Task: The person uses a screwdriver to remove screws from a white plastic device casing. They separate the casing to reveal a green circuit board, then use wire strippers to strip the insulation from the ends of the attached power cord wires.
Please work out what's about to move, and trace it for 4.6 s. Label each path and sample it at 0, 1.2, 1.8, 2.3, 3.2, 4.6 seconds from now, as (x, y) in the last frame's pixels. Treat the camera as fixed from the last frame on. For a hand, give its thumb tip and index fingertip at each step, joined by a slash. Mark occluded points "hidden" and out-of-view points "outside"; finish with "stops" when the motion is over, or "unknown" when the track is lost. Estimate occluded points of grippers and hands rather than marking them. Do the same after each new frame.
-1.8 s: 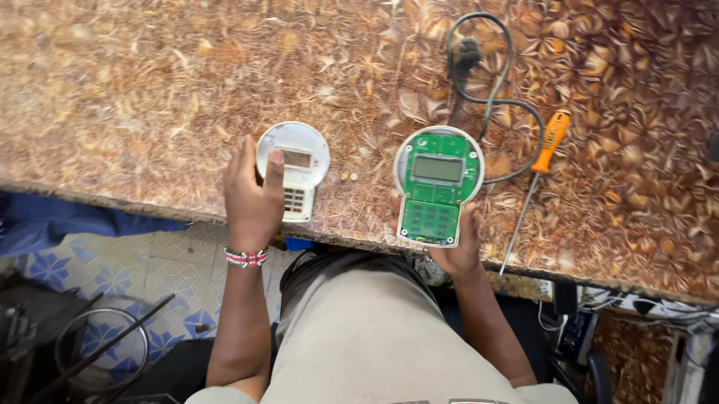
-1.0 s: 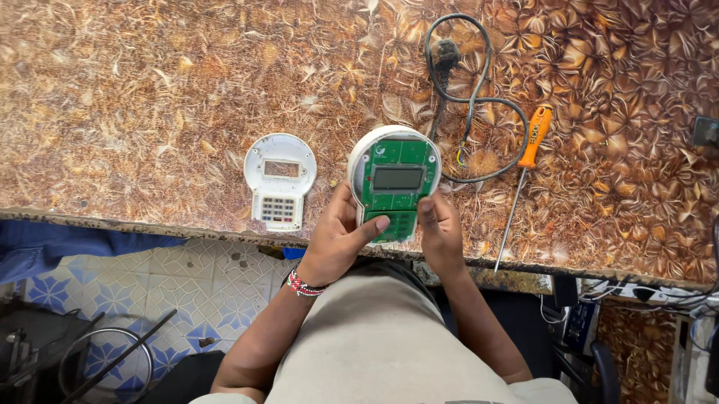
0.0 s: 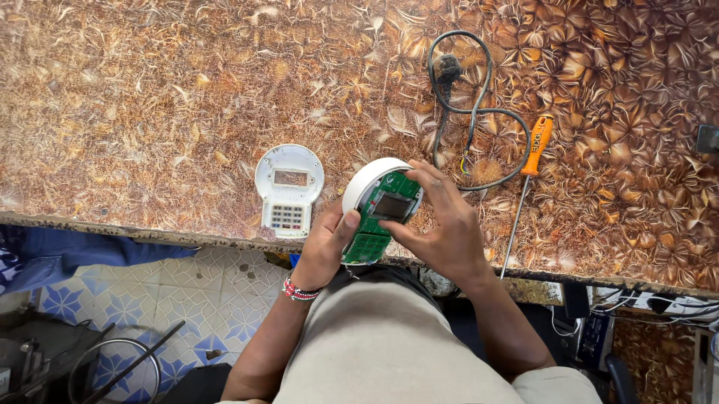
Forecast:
white plastic device base casing: (373, 205) (393, 208) (399, 203) (404, 187) stops
green circuit board with LCD: (383, 215) (398, 210) (399, 203) (405, 187) stops
orange-handled screwdriver: (527, 183) (527, 183) (527, 183) (596, 170) (538, 183) (504, 178)
left hand: (357, 215)/(378, 193) (371, 210)/(395, 197) (390, 258)/(362, 206) (395, 244)/(375, 189) (399, 244)/(379, 188) (439, 204)/(437, 200)
right hand: (382, 230)/(408, 174) (398, 225)/(428, 171) (464, 183)/(474, 170) (578, 197)/(572, 186) (484, 196)/(474, 191) (448, 192)/(443, 182)

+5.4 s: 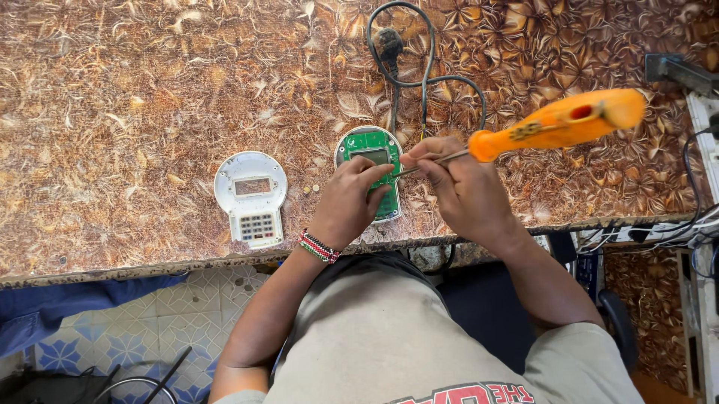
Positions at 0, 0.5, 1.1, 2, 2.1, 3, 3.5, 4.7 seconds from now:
orange-handled screwdriver: (494, 144) (451, 161) (426, 164) (362, 170) (359, 168) (380, 175) (376, 167) (450, 138)
left hand: (388, 193)/(396, 175) (307, 169)/(323, 183) (302, 185)/(321, 183) (362, 196)/(357, 166) (364, 197)/(350, 173) (398, 200)/(373, 181) (375, 188)/(374, 185) (324, 190)/(340, 192)
right hand: (426, 164)/(416, 157) (382, 181)/(378, 174) (370, 182)/(361, 173) (362, 200)/(360, 193) (361, 200)/(360, 185) (395, 192)/(387, 189) (365, 203)/(388, 213) (365, 180)/(358, 179)

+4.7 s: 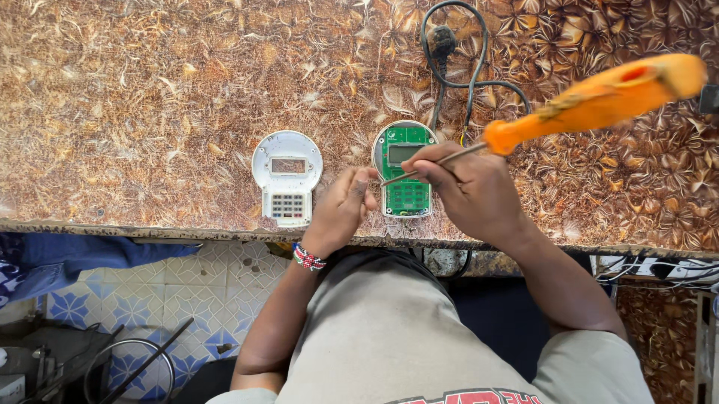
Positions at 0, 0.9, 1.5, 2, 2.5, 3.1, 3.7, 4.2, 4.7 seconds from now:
white plastic device base casing: (406, 167) (406, 167) (406, 167) (406, 167) (406, 167) (411, 162) (415, 149) stops
green circuit board with LCD: (407, 168) (407, 168) (407, 168) (407, 168) (407, 166) (407, 165) (406, 163) (410, 157) (409, 144)
orange-handled screwdriver: (511, 135) (519, 154) stops
left hand: (364, 175)/(377, 179) (349, 135)/(350, 139) (362, 133)/(363, 123) (404, 225)/(413, 177) (403, 219)/(409, 184) (403, 215)/(403, 186) (413, 209)/(411, 178) (407, 196)/(377, 131) (405, 203)/(404, 153)
right hand: (414, 168)/(406, 167) (507, 190)/(509, 183) (502, 183)/(525, 170) (422, 230)/(433, 176) (420, 223)/(431, 188) (419, 220)/(432, 189) (419, 193)/(430, 182) (432, 180)/(438, 173) (436, 178)/(438, 163)

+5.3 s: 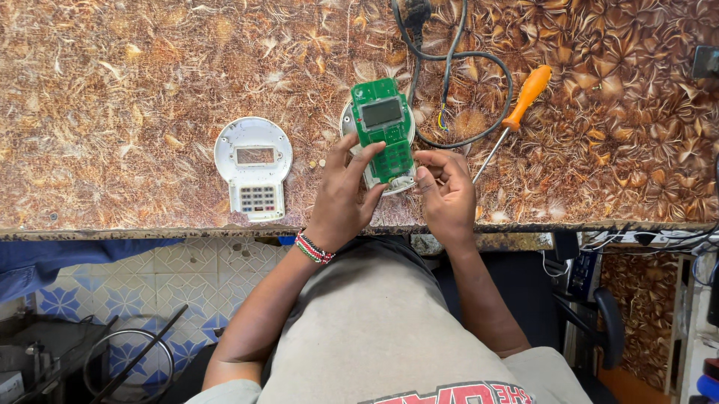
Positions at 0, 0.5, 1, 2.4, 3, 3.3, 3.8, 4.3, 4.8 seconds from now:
green circuit board with LCD: (383, 129) (375, 120) (374, 114) (371, 128) (369, 130) (366, 129) (374, 128) (368, 121) (368, 124)
left hand: (385, 192)/(384, 149) (382, 181)/(374, 138) (386, 176)/(377, 138) (384, 191)/(370, 147) (386, 187)/(373, 147) (385, 190)/(368, 148) (376, 190)/(370, 144) (361, 182)/(362, 132) (399, 198)/(405, 161)
right hand: (425, 176)/(420, 159) (402, 203)/(414, 173) (398, 199)/(404, 176) (398, 199)/(398, 192) (412, 197)/(408, 199) (413, 183)/(408, 170) (397, 186)/(398, 196) (460, 151)/(461, 142) (487, 144)/(488, 135)

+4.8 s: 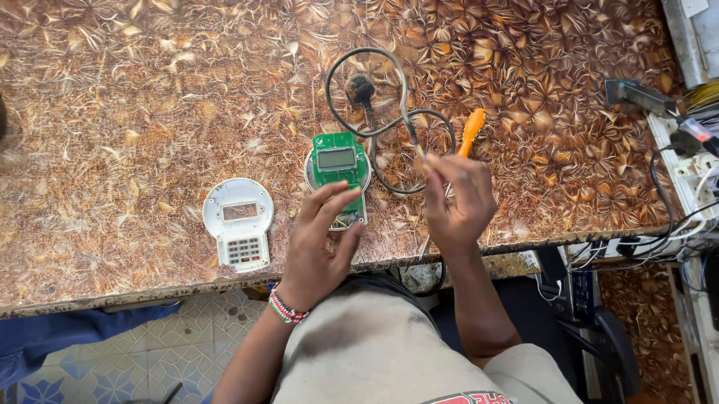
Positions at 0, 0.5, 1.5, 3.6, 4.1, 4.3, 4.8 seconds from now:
black power cord with plug: (388, 118) (393, 125) (390, 135) (403, 179) stops
left hand: (360, 228)/(360, 197) (399, 208)/(411, 197) (381, 203)/(383, 192) (182, 294)/(180, 291) outside outside outside
right hand: (428, 176)/(427, 168) (417, 221)/(417, 210) (399, 209)/(407, 177) unknown

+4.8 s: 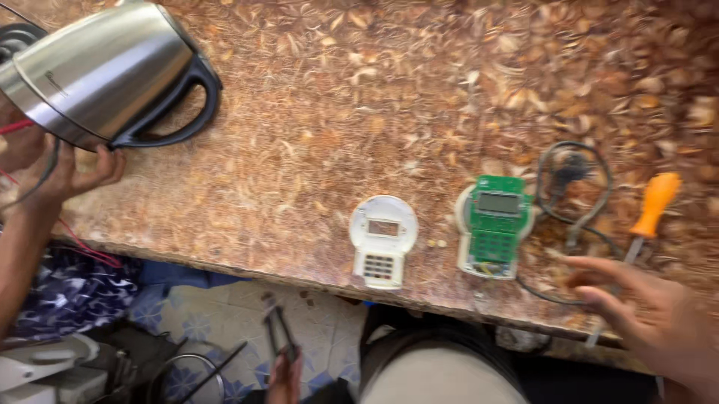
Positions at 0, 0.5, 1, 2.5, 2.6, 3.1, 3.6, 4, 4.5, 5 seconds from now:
black power cord with plug: (573, 219) (573, 219) (580, 223) (605, 228) (601, 226) (600, 226) (603, 227) (599, 234) (606, 241) (611, 240)
green-handled wire cutters: (280, 334) (448, 301) outside (691, 322) (675, 307) (629, 334) (633, 332) (690, 342) (636, 321) (651, 312)
left hand: (94, 142)/(130, 146) (406, 359)/(409, 327) (581, 292)/(572, 261) (626, 286)/(645, 271) (641, 305)/(643, 271) (607, 282)/(624, 283) (619, 312)/(641, 309) (615, 306)/(629, 316) (634, 294)/(620, 318) (661, 310)/(640, 320)
right hand: (584, 299)/(571, 269) (483, 364)/(450, 330) outside (629, 326)/(651, 303) (622, 311)/(630, 300) (603, 320)/(631, 321) (623, 328)/(633, 329) (654, 335)/(666, 328) (631, 340)/(638, 334) (637, 335)/(661, 327)

